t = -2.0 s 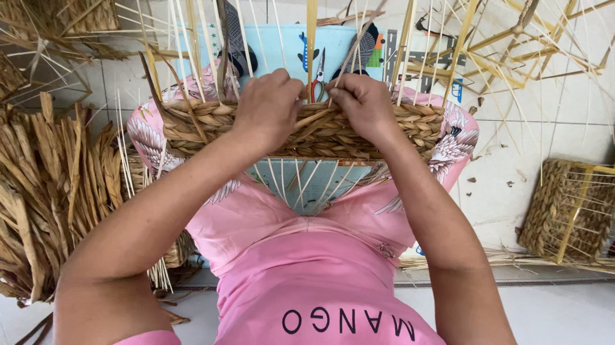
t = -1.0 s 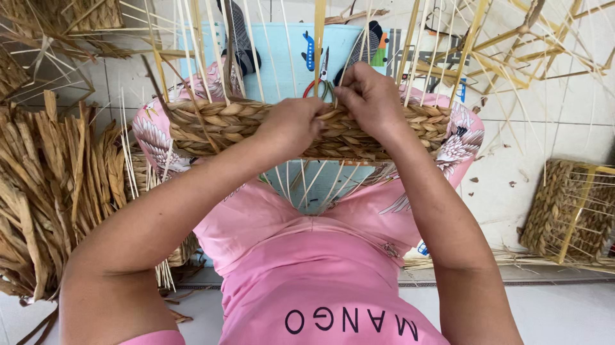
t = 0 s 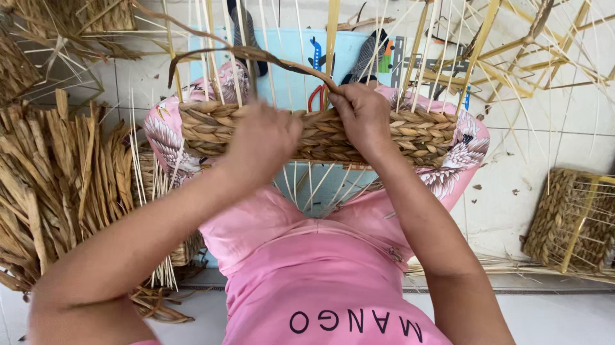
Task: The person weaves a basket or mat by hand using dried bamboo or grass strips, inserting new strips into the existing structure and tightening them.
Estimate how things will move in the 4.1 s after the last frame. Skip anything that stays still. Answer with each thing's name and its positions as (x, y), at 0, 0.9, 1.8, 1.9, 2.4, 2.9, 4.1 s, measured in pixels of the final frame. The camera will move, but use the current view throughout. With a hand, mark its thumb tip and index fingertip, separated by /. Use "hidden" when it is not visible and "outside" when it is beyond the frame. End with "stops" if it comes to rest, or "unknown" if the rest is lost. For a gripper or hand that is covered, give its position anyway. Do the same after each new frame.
dark brown dried grass strip: (255, 55) (298, 140) (219, 99) (213, 93) (313, 67) (219, 68) (245, 65)
left hand: (286, 134)/(288, 126) (328, 89)/(321, 80) (305, 94)/(304, 91) (299, 92)/(300, 89) (315, 89)/(311, 73) (315, 92)/(306, 80) (243, 89)/(236, 73)
right hand: (332, 96)/(335, 93) (337, 105)/(336, 94) (334, 91)/(336, 87) (342, 89)/(344, 84) (331, 99)/(334, 96) (325, 109)/(317, 97) (304, 99)/(307, 96)

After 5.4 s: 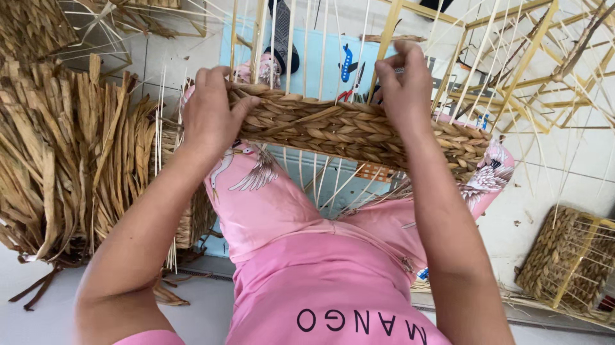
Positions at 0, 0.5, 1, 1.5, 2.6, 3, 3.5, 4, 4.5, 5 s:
partly woven basket with upright spokes: (350, 130) (373, 126) (373, 155) (379, 158) (363, 157) (362, 154) (362, 155) (358, 156) (354, 154) (338, 153)
wide tan dried grass strip: hidden hidden hidden hidden hidden hidden hidden hidden (101, 167) (236, 131)
left hand: (257, 98)/(226, 70) (270, 127)/(239, 92) (285, 147)/(265, 115) (292, 148)/(271, 119) (83, 178)/(87, 177) (126, 170)/(121, 175) (67, 169)/(66, 170) (9, 166)/outside (114, 176)/(114, 176) (245, 127)/(245, 122)
right hand: (382, 57)/(396, 45) (392, 66)/(392, 66) (398, 106)/(398, 104) (400, 109)/(401, 103) (391, 129)/(394, 118) (391, 128)/(393, 117) (393, 128)/(395, 115) (398, 115)/(400, 110) (389, 122)/(388, 116) (362, 124)/(360, 105)

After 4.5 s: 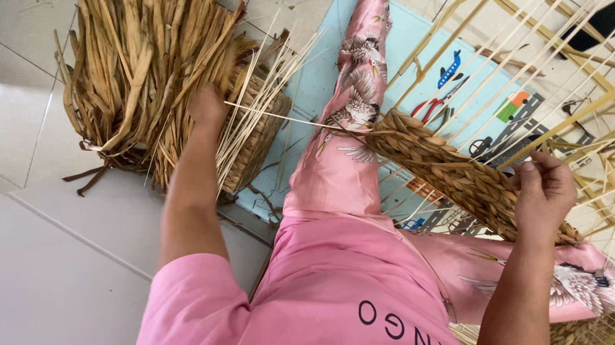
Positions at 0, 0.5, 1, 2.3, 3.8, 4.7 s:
partly woven basket with upright spokes: (466, 180) (494, 186) (519, 200) (490, 193) (492, 191) (502, 194)
wide tan dried grass strip: (209, 81) (422, 123) (466, 145) (408, 147) (454, 147) (410, 119)
left hand: (217, 94)/(216, 94) (430, 122)/(440, 119) (459, 145)/(469, 143) (470, 166)/(475, 160) (463, 151)/(475, 113) (460, 142)/(467, 134)
right hand: (530, 167)/(532, 160) (549, 171)/(553, 149) (506, 179)/(510, 170) (485, 187)/(487, 184) (490, 163)/(493, 159) (473, 159)/(476, 153)

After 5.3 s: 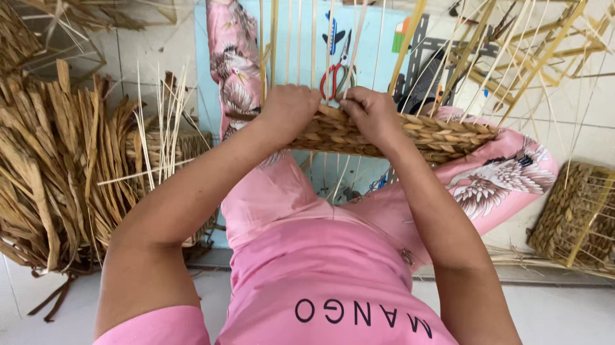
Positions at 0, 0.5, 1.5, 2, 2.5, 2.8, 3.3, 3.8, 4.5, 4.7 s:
wide tan dried grass strip: (279, 109) (276, 90) (263, 57) (279, 89) (269, 107) (265, 99) (262, 100) (284, 117) (278, 113) (279, 111)
left hand: (308, 102)/(309, 99) (258, 81)/(252, 57) (305, 122)/(325, 116) (277, 80)/(281, 66) (307, 135)/(301, 115) (298, 99)/(299, 94) (301, 119)/(304, 104) (263, 111)/(264, 107) (79, 89)/(81, 75) (247, 128)/(250, 127)
right hand: (342, 100)/(343, 98) (328, 117)/(333, 109) (323, 110)/(323, 104) (325, 115)/(330, 112) (337, 96)/(333, 94) (334, 99)/(335, 103) (323, 102)/(327, 96) (327, 105)/(332, 98) (327, 101)/(332, 95) (325, 99)/(332, 93)

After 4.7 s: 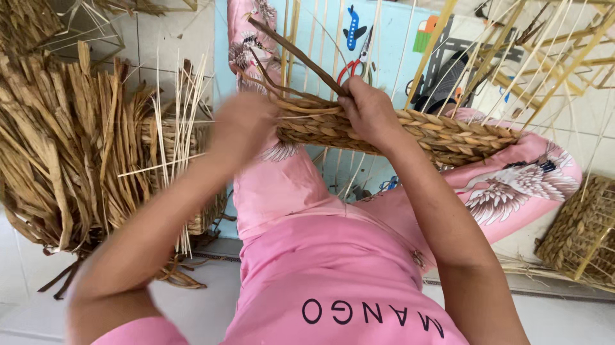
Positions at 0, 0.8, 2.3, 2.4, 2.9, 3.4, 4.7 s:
wide tan dried grass strip: (293, 105) (292, 117) (283, 100) (281, 102) (291, 52) (287, 50) (289, 100)
left hand: (260, 121)/(263, 121) (341, 91)/(331, 88) (298, 101)/(300, 95) (286, 105)/(287, 97) (308, 119)/(309, 117) (297, 95)/(305, 98) (295, 97)/(293, 92)
right hand: (341, 97)/(349, 90) (346, 118)/(346, 108) (324, 108)/(326, 101) (325, 109)/(324, 103) (325, 101)/(334, 99) (321, 93)/(328, 83) (308, 98)/(312, 95)

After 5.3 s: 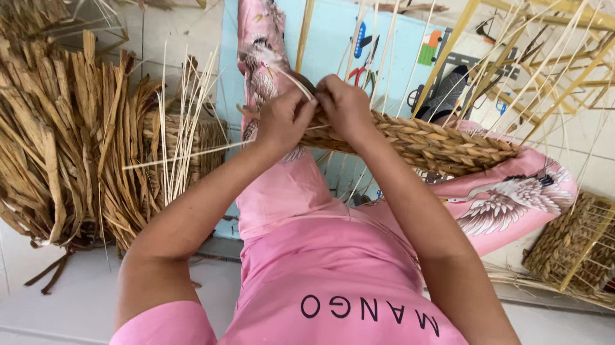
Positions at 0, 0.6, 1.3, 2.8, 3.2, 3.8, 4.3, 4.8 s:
partly woven basket with upright spokes: (398, 143) (389, 149) (379, 140) (390, 143) (389, 141) (393, 141) (390, 141) (388, 140)
wide tan dried grass strip: (293, 84) (291, 114) (290, 110) hidden hidden hidden hidden hidden
long thin dried grass strip: hidden hidden (117, 121) (193, 89) (201, 90) (206, 85) (198, 87) (193, 84)
left hand: (313, 102)/(309, 98) (250, 109)/(253, 105) (125, 148)/(123, 143) (306, 102)/(304, 97) (312, 103)/(313, 96) (295, 114)/(297, 109) (291, 101)/(286, 95) (285, 102)/(288, 83)
right hand: (322, 93)/(325, 88) (320, 91)/(318, 89) (336, 87)/(339, 78) (325, 93)/(325, 80) (322, 117)/(318, 112) (321, 88)/(325, 89) (304, 99)/(302, 84) (357, 115)/(355, 110)

